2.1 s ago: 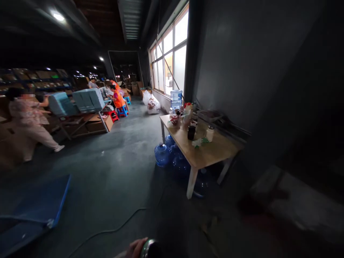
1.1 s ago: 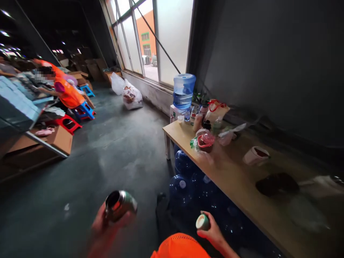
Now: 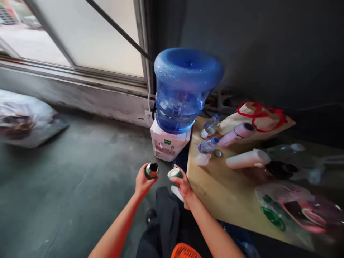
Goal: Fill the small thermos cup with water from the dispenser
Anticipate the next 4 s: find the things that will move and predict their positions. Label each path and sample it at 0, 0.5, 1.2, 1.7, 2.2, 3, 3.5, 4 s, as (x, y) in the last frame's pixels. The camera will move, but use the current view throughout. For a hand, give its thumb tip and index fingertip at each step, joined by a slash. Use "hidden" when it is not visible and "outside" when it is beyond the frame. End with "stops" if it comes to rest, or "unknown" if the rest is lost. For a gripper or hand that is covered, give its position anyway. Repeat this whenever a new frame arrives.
small green steel thermos cup: (152, 171) (168, 150) (170, 152) (170, 152) (161, 152) (159, 149) stops
green thermos lid with white inside: (174, 174) (175, 161) (175, 148) (172, 153) (161, 155) (164, 147) stops
left hand: (154, 177)/(147, 165) (170, 154)/(167, 152) (173, 156)/(168, 149) (172, 157)/(168, 149) (161, 155)/(157, 148) (163, 153)/(158, 147) (162, 153)/(158, 148) (159, 153)/(154, 147)

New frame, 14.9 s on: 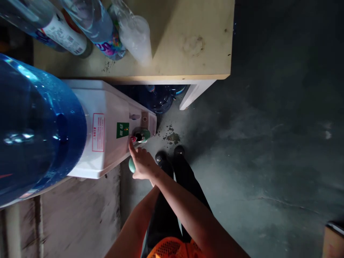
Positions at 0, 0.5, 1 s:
green thermos lid with white inside: (132, 166) (160, 166) (184, 167)

